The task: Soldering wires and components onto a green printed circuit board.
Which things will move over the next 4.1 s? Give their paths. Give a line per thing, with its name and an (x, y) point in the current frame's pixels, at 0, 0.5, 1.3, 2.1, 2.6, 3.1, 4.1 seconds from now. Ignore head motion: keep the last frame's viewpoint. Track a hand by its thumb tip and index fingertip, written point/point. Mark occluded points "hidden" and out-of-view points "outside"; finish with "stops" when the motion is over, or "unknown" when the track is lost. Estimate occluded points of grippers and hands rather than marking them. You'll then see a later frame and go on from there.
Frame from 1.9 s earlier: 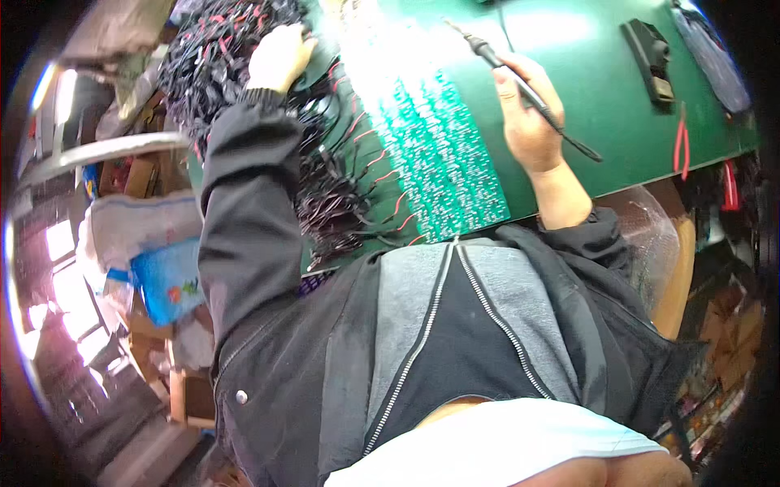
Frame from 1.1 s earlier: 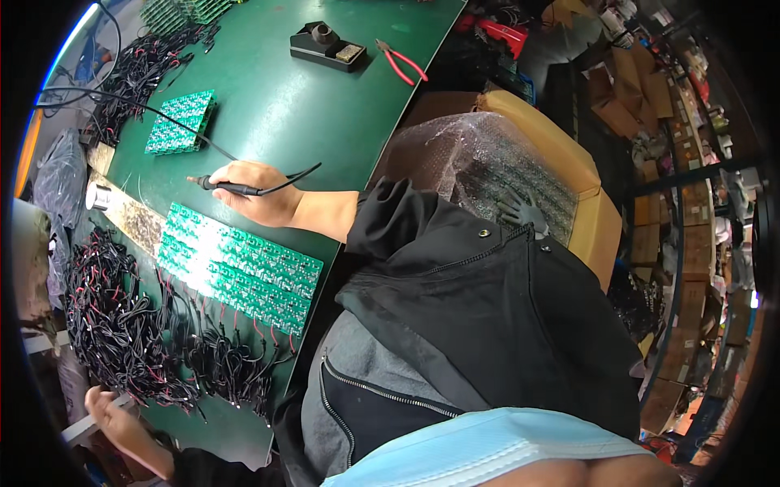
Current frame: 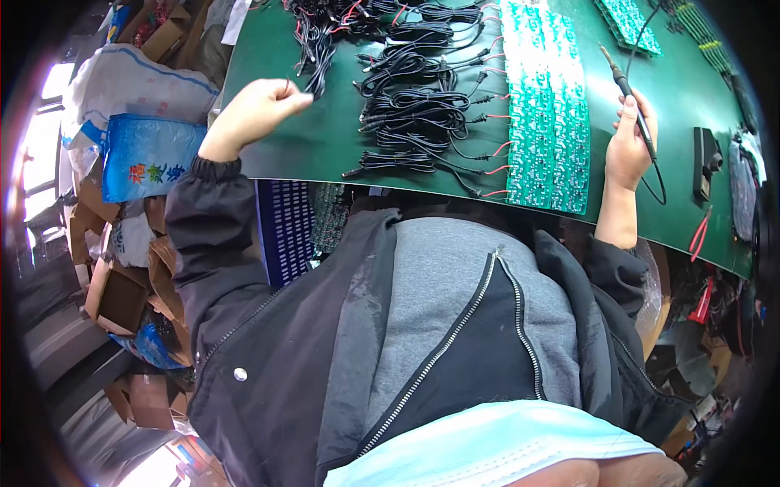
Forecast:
bunch of coiled black cables: hidden (325, 60) (350, 78) (349, 80) (329, 90) (356, 89) (382, 55)
left hand: (311, 99)/(292, 111) (339, 84)/(316, 89) (344, 85)/(331, 76) (276, 2)/(282, 19) (321, 108)/(303, 107) (385, 60)/(383, 52) (393, 18)/(386, 14)

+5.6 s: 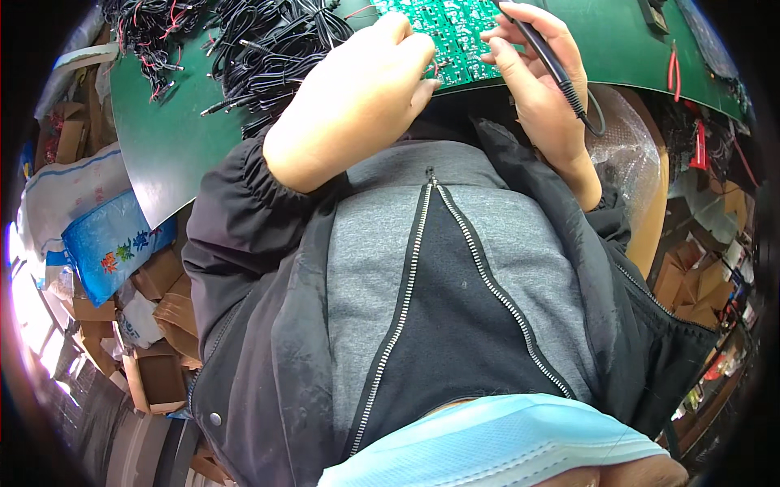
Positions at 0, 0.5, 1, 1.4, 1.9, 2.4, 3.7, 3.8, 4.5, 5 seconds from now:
black soldering iron: (540, 49) (543, 52) (532, 47) (532, 63) (616, 103) (584, 124) (610, 122) (611, 123) (585, 115) (587, 113)
left hand: (430, 74)/(420, 57) (430, 53)/(421, 35) (449, 78)/(449, 55) (460, 71)/(448, 53) (465, 75)/(450, 69) (461, 77)/(445, 72) (463, 78)/(449, 73) (466, 77)/(456, 71) (460, 69)/(447, 66) (461, 67)/(447, 65)
right hand: (496, 47)/(503, 9) (489, 53)/(500, 10) (470, 57)/(483, 7) (487, 76)/(491, 31) (628, 111)/(619, 86) (582, 123)/(576, 102) (613, 127)/(605, 101) (615, 125)/(605, 101) (583, 113)/(573, 94) (580, 108)/(569, 87)

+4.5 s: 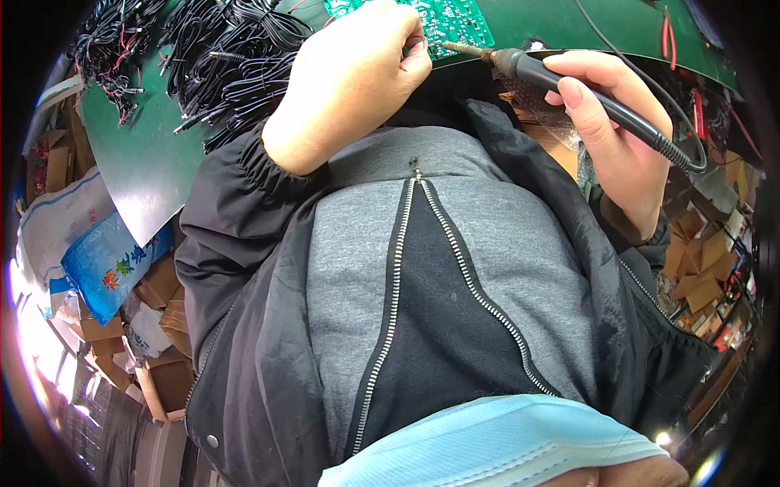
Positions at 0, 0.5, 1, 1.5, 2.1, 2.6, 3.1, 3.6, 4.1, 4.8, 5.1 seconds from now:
black soldering iron: (570, 88) (572, 85) (479, 34) (486, 10) (526, 28) (571, 71) (558, 68) (570, 54) (594, 55) (555, 65) (551, 63)
left hand: (422, 47)/(406, 45) (422, 45)/(406, 44) (418, 48)/(404, 40) (407, 11)/(403, 9) (410, 26)/(399, 22) (407, 32)/(394, 31) (404, 33)/(394, 32) (407, 36)/(394, 34) (404, 27)/(396, 21) (397, 22)/(389, 21) (399, 21)/(391, 21)
right hand: (568, 85)/(555, 64) (563, 80)/(549, 56) (435, 36)/outside (429, 12)/outside (495, 18)/outside (579, 70)/(559, 44) (549, 63)/(536, 42) (564, 57)/(553, 24) (595, 56)/(587, 30) (540, 61)/(532, 41) (534, 57)/(526, 38)

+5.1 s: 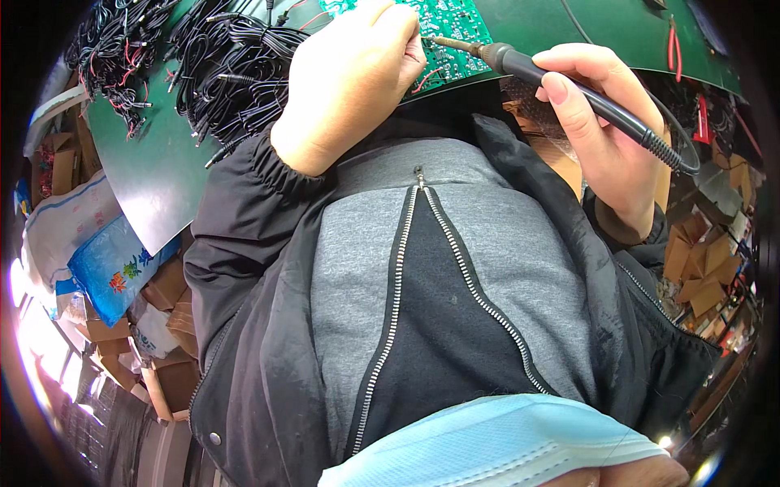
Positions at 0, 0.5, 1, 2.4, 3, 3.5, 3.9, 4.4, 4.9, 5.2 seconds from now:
black soldering iron: (567, 88) (590, 72) (605, 64) (588, 55) (546, 57) (535, 50) (559, 48) (556, 61) (541, 60) (532, 63)
left hand: (415, 38)/(408, 38) (418, 37)/(410, 37) (371, 15)/(366, 5) (372, 24)/(376, 24) (386, 14)/(369, 17) (383, 19)/(369, 23) (385, 18)/(367, 22) (396, 19)/(382, 15) (386, 25)/(373, 23) (388, 24)/(372, 23)
right hand: (551, 82)/(543, 61) (583, 69)/(575, 42) (601, 59)/(591, 35) (582, 51)/(570, 26) (531, 51)/(521, 29) (518, 46)/(510, 25) (547, 42)/(539, 16) (555, 64)/(539, 34) (536, 56)/(521, 33) (518, 66)/(503, 43)

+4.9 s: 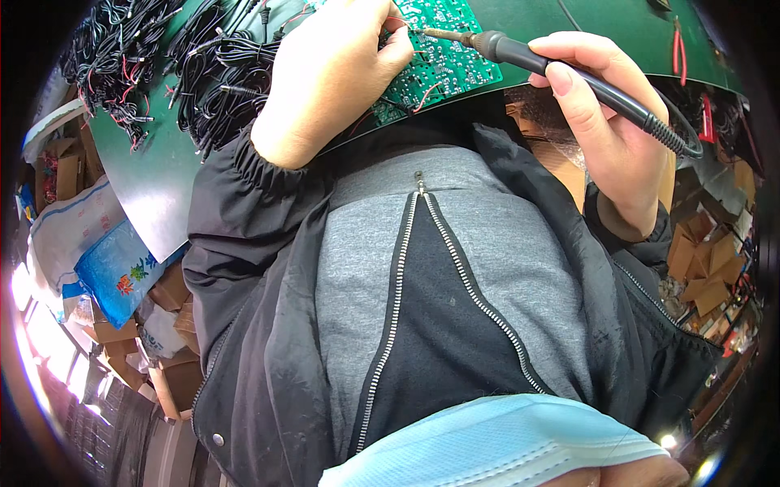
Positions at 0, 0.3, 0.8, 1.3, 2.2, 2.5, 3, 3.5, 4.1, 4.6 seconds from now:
black soldering iron: (561, 75) (553, 80) (598, 49) (621, 65) (575, 55) (568, 47) (562, 49) (582, 39) (573, 55) (580, 73)
left hand: (399, 32)/(386, 29) (402, 30)/(385, 30) (383, 4)/(376, 1) (390, 2)/(390, 2) (402, 7)/(386, 4) (399, 13)/(386, 13) (398, 11)/(380, 9) (400, 12)/(388, 11) (399, 9)/(379, 6) (414, 15)/(393, 11)
right hand: (556, 71)/(541, 46) (539, 82)/(524, 57) (596, 50)/(582, 20) (618, 65)/(605, 31) (569, 50)/(551, 22) (561, 43)/(542, 17) (536, 54)/(519, 26) (579, 41)/(564, 9) (558, 52)/(542, 23) (562, 66)/(547, 38)

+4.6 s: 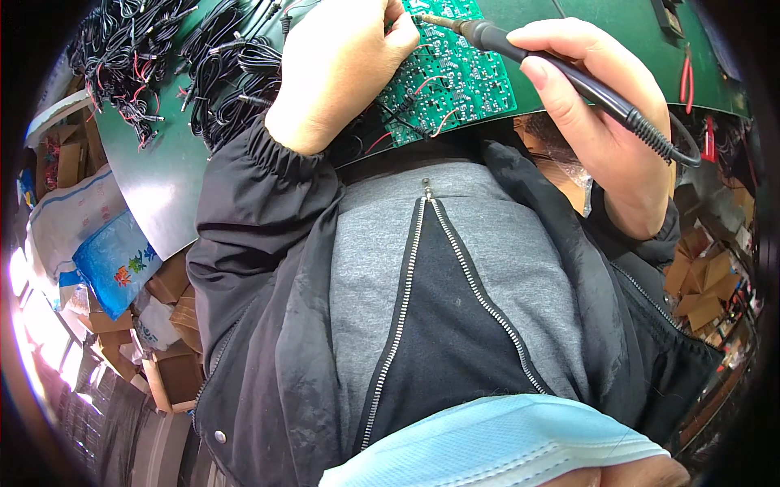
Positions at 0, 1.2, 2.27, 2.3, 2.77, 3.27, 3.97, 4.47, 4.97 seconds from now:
black soldering iron: (551, 67) outside outside outside outside outside outside outside hidden
bunch of coiled black cables: hidden hidden hidden hidden hidden hidden (120, 73) (102, 99) (198, 70)
left hand: (410, 20)/(392, 17) (118, 66)/(121, 46) outside unknown
right hand: (534, 62)/(521, 38) (545, 3)/outside (550, 8)/outside (549, 9)/outside (544, 3)/outside (544, 5)/outside outside outside unknown

